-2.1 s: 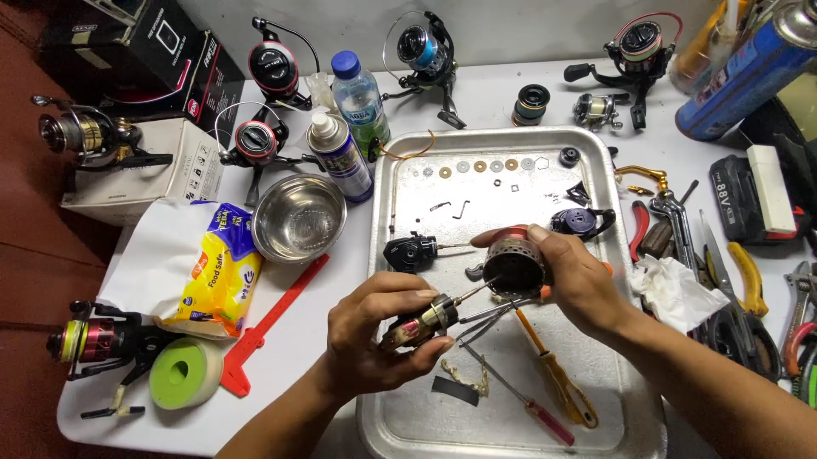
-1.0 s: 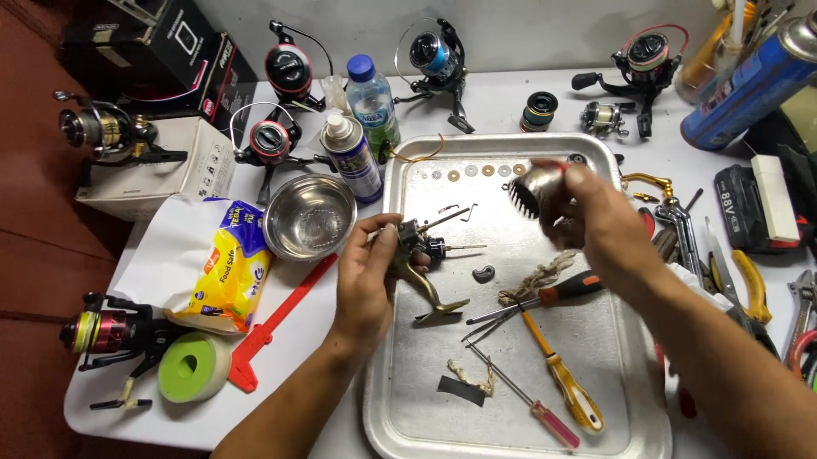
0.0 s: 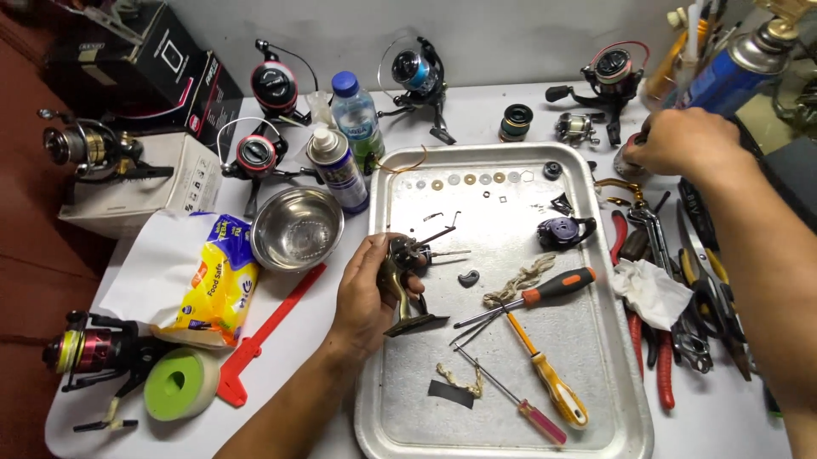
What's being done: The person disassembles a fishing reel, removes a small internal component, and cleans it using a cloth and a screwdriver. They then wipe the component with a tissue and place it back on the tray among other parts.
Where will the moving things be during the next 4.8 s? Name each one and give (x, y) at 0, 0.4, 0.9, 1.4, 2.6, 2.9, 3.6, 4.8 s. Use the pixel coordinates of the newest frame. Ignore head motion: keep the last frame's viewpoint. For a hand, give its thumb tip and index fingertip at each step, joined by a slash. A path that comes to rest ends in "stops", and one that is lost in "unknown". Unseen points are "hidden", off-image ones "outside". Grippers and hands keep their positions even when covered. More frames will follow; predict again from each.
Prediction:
bronze reel body: (402, 274) (413, 267) (434, 254) (642, 140) (661, 137) stops
long twisted dirty rag: (521, 280) (521, 280) (521, 280) (521, 280) (521, 280) (521, 280) (498, 297) (607, 342)
left hand: (381, 238)/(401, 241) (386, 247)/(405, 229) (424, 290)/(405, 219) (408, 257)/(422, 270) (403, 257)/(404, 251) (419, 258)/(412, 254) (433, 279)/(432, 247) (396, 248)/(392, 248)
right hand: (623, 151)/(657, 148) (539, 175)/(552, 141) (468, 292)/(477, 282) (637, 138)/(638, 146) (586, 181)/(595, 175) (519, 255)/(529, 253) (520, 296)/(513, 285) (598, 320)/(639, 326)

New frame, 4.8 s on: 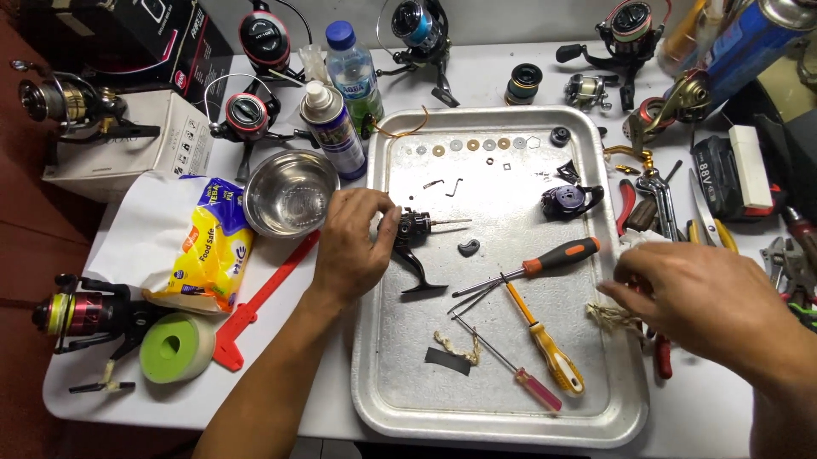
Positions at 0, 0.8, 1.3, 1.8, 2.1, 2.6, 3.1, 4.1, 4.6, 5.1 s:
black and orange screwdriver: (532, 266) (532, 266) (532, 266) (506, 277) (504, 277) (554, 260) (646, 258) (540, 274) (475, 284) (487, 289)
metal tweezers: (475, 298) (475, 298) (475, 298) (475, 298) (475, 298) (484, 292) (480, 282) (580, 246) (580, 253) (580, 262)
left hand: (397, 214)/(392, 215) (389, 211)/(375, 214) (423, 239)/(421, 206) (425, 237)/(405, 216) (450, 269)/(445, 257) (476, 308)/(461, 288) (476, 296)/(460, 280) (475, 288)/(466, 288) (481, 302)/(485, 285) (493, 311)/(494, 288)
right hand: (603, 291)/(645, 298) (523, 252)/(530, 236) (531, 287)/(527, 272) (526, 284)/(529, 270) (537, 275)/(533, 268) (543, 266)/(554, 260) (633, 220)/(630, 215) (587, 284)/(613, 283) (479, 267)/(477, 260) (498, 324)/(499, 294)

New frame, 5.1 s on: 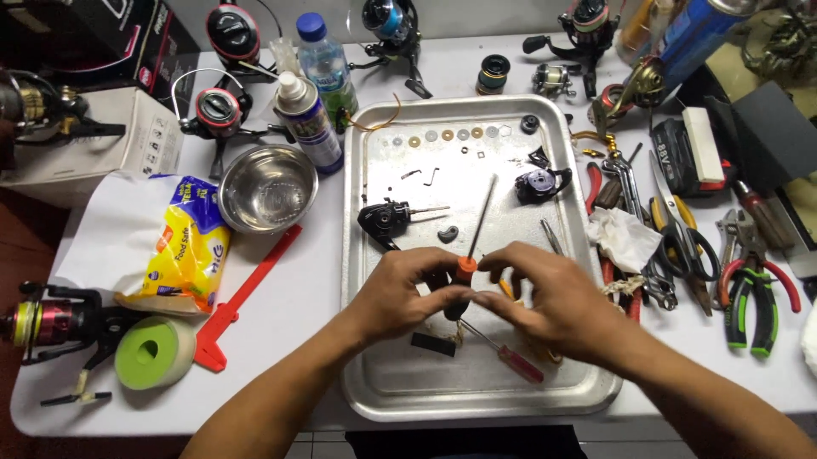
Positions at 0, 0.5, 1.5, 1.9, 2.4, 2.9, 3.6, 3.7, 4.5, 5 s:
black and orange screwdriver: (466, 266) (633, 209) (639, 217) stops
yellow screwdriver: (508, 293) (508, 293) (508, 293) (508, 293) (498, 266) (447, 239) (441, 252) (457, 255) (519, 175) (471, 217)
left hand: (473, 288)/(473, 267) (461, 281)/(454, 264) (451, 330)/(446, 313) (456, 312)/(444, 295) (444, 257)/(436, 252) (448, 279)/(451, 248) (452, 282)/(432, 271) (460, 266)/(436, 277) (438, 240)/(414, 231) (471, 264)/(458, 257)
right hand: (478, 300)/(478, 273) (614, 210)/(639, 227) (585, 258)/(612, 269) (558, 262)/(595, 256) (493, 292)/(507, 306) (475, 232)/(464, 226) (484, 272)/(477, 239) (469, 285)/(488, 290) (541, 205)/(533, 198) (510, 229)/(487, 226)

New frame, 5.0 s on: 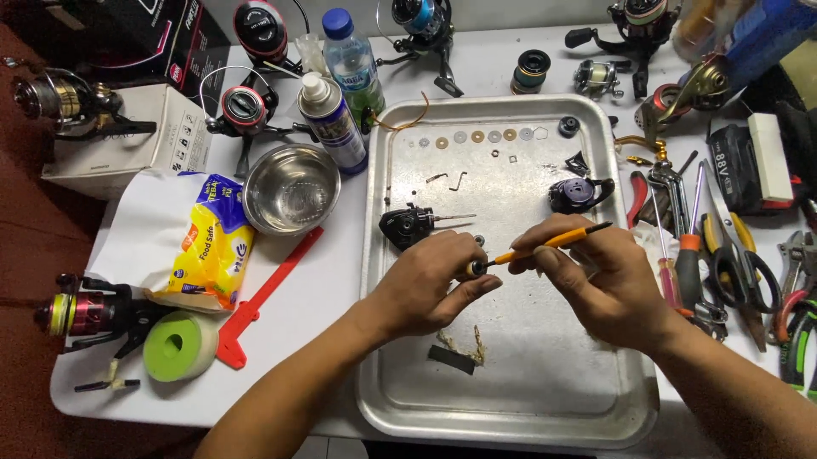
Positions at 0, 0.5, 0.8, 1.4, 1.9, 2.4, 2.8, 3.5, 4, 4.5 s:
black reel body: (406, 226) (406, 226) (406, 226) (406, 226) (406, 226) (406, 226) (422, 218) (436, 242) (416, 243) (429, 246)
yellow screwdriver: (498, 260) (483, 270) (486, 282) (490, 296) (479, 262) (548, 187) (572, 155) (605, 203) (647, 211) (644, 209)
left hand: (497, 285)/(482, 275) (492, 286)/(481, 275) (495, 299)/(483, 290) (504, 312)/(490, 301) (491, 289)/(490, 285) (449, 235)/(440, 182) (433, 230)/(428, 200) (450, 254)/(458, 226) (406, 201)/(446, 217) (427, 223)/(452, 224)
right hand: (542, 255)/(517, 248) (508, 271)/(487, 262) (500, 284)/(485, 275) (514, 285)/(505, 294) (513, 292)/(509, 261) (535, 238)/(520, 216) (577, 208)/(563, 179) (645, 203)/(633, 180) (698, 190)/(712, 154) (667, 165)/(678, 160)

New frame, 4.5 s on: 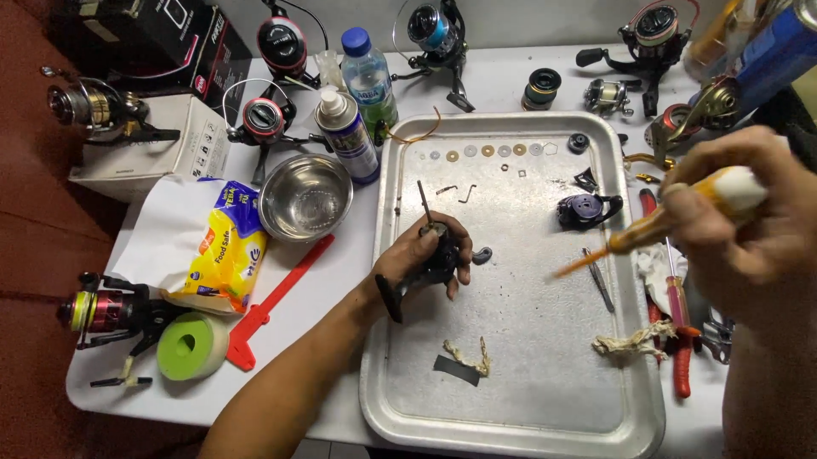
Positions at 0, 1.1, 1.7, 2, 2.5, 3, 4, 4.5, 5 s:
black reel body: (438, 259) (448, 265) (437, 253) (422, 246) (432, 259) (436, 279) (439, 275) (438, 281) (432, 266)
yellow screwdriver: (651, 229) hidden (519, 258) (661, 277) (524, 277) (515, 278) (533, 275) (584, 230) (612, 230)
small black cylindrical part: hidden hidden (518, 301) (518, 301) (489, 285) (470, 293) (525, 250) (547, 233) (573, 231)
left hand: (436, 236)/(461, 238) (441, 247)/(469, 235) (430, 226)/(456, 221) (413, 212)/(438, 212) (462, 261)/(466, 245) (466, 300)/(471, 284) (465, 296)/(470, 283) (431, 255)/(485, 252) (452, 287)/(436, 256)
right hand: (674, 187)/(685, 182) (465, 269)/(479, 274) (492, 270)/(496, 256) (546, 305)/(531, 280) (499, 299)/(485, 278) (469, 303)/(463, 285) (491, 317)/(472, 274) (553, 257)/(547, 233) (579, 255)/(568, 226)

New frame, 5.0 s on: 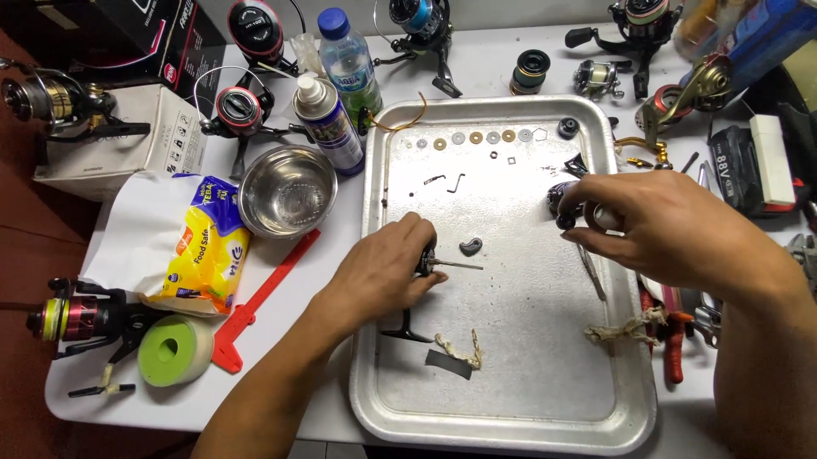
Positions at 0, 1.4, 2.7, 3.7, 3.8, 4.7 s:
black reel body: (421, 260) (394, 270) stops
yellow screwdriver: (605, 218) (536, 267) (523, 285) stops
metal tweezers: (592, 273) hidden (537, 245) (512, 284) (509, 282) (503, 288)
small black cylindrical part: (566, 221) (444, 240) (466, 278) (473, 289) stops
left hand: (443, 281)/(426, 250) (436, 234)/(454, 248) (460, 269)/(481, 292) (469, 281)/(485, 302) (470, 281)/(484, 305) (476, 288)/(485, 295)
right hand: (572, 245)/(560, 215) (521, 287)/(515, 242) (542, 259)/(544, 244) (529, 303)/(507, 291) (526, 298)/(507, 288) (527, 307)/(503, 292)

